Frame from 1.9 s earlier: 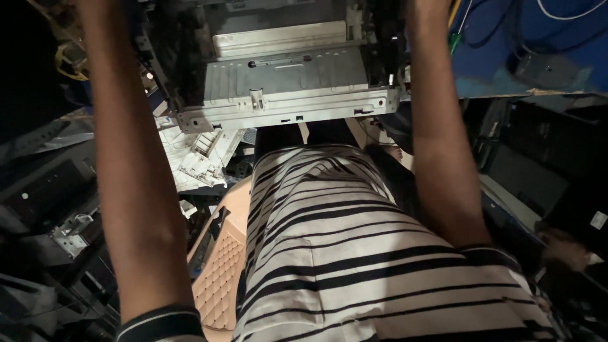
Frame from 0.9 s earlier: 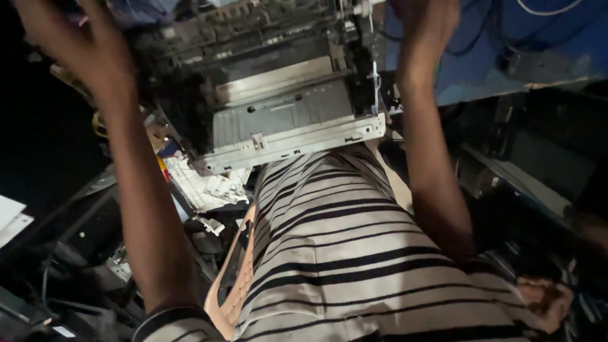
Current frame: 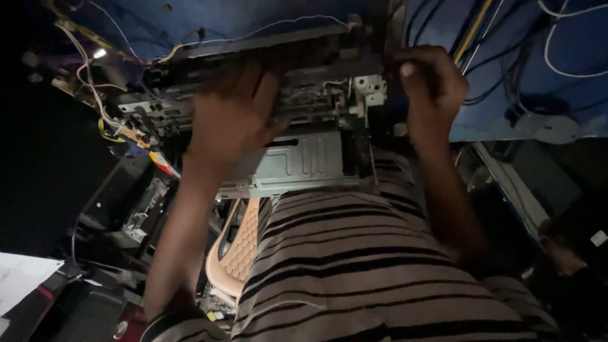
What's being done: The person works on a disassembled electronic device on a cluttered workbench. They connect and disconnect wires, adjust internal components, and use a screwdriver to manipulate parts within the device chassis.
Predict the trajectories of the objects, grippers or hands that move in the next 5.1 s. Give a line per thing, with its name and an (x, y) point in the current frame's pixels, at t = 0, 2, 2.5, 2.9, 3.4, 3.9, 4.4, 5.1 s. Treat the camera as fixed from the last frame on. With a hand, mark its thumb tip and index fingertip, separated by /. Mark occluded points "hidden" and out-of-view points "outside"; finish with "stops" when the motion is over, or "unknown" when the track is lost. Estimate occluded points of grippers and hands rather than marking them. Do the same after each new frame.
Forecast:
printer chassis: (280, 114) hidden hidden (273, 127) (287, 120) (292, 118) (289, 115) (276, 127)

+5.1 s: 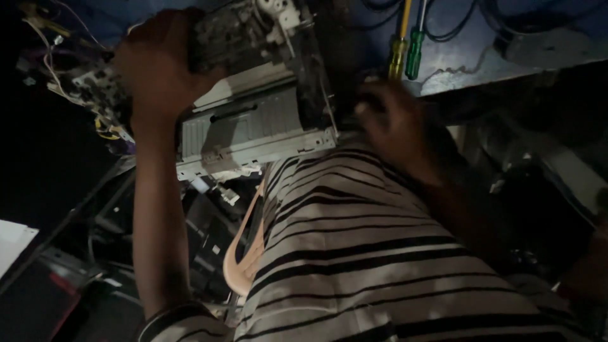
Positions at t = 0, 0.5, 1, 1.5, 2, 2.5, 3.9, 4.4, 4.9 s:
green-handled screwdriver: (417, 46) (431, 23) (512, 63) (553, 94) outside outside (468, 12) (491, 22) outside
right hand: (362, 107)/(368, 86) (422, 33)/(436, 27) (515, 69)/(520, 64) (579, 115)/(591, 98) outside outside (496, 18)/(509, 17) (536, 28)/(552, 28) outside

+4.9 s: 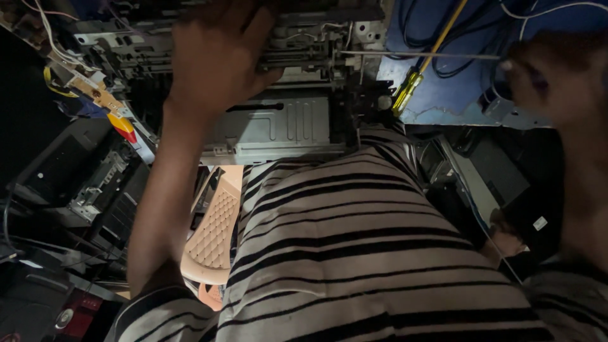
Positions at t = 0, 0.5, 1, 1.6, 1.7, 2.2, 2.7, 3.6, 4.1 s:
green-handled screwdriver: (489, 58) (500, 85) (505, 68) (479, 91) (481, 85) (502, 50) (492, 48) (466, 58) (454, 70)
right hand: (511, 67)/(522, 65) (523, 100)/(532, 102) (528, 85)/(529, 78) (498, 101)/(503, 99) (501, 90)/(501, 91) (523, 68)/(522, 61) (517, 59)/(528, 59) (487, 65)/(495, 69) (471, 75)/(475, 85)

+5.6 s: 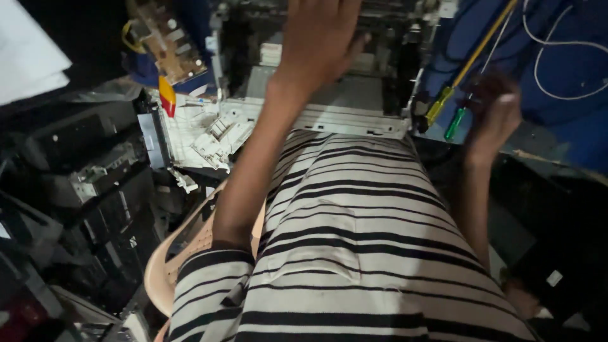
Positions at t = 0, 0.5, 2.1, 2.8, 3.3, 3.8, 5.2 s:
printer chassis: hidden (320, 53) (309, 57) (277, 46) (276, 49) (313, 69) (315, 74)
small white plastic lever: hidden hidden hidden hidden (416, 103) (407, 119) (383, 136)
right hand: (494, 90)/(493, 73) (417, 70)/(454, 36) (482, 94)/(462, 65) unknown

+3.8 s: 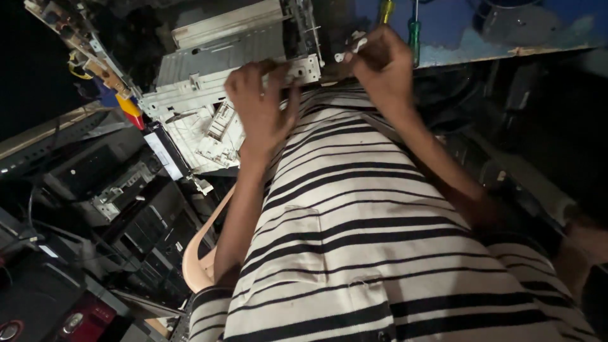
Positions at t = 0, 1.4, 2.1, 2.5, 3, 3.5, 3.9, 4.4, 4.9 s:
small white plastic lever: (351, 49) (333, 79) (333, 81) (332, 82) (330, 63) (330, 59) (333, 60) (331, 53) (335, 60)
left hand: (291, 88)/(274, 71) (320, 76)/(317, 61) (321, 76)/(319, 62) (319, 76)/(318, 65) (317, 53)/(318, 38) (316, 49)/(321, 31) (316, 50)/(320, 32) (321, 50)/(329, 35) (321, 52)/(326, 34)
right hand: (348, 55)/(359, 49) (337, 84)/(335, 70) (334, 80)/(333, 74) (332, 81)/(331, 76) (329, 61)/(333, 58) (328, 57)/(331, 54) (331, 57)/(328, 54) stops

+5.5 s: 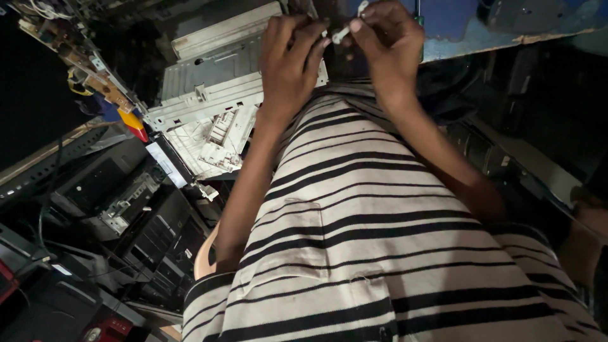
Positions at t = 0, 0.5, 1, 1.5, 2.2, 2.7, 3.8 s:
small white plastic lever: (350, 24) (345, 28) (343, 32) (336, 40) (334, 41) (344, 39) (337, 41)
right hand: (356, 24)/(364, 21) (349, 32)/(360, 25) (346, 35)/(356, 27) (336, 45)/(339, 35) (340, 36)/(336, 39) (347, 40)/(339, 40) (336, 44)/(329, 42)

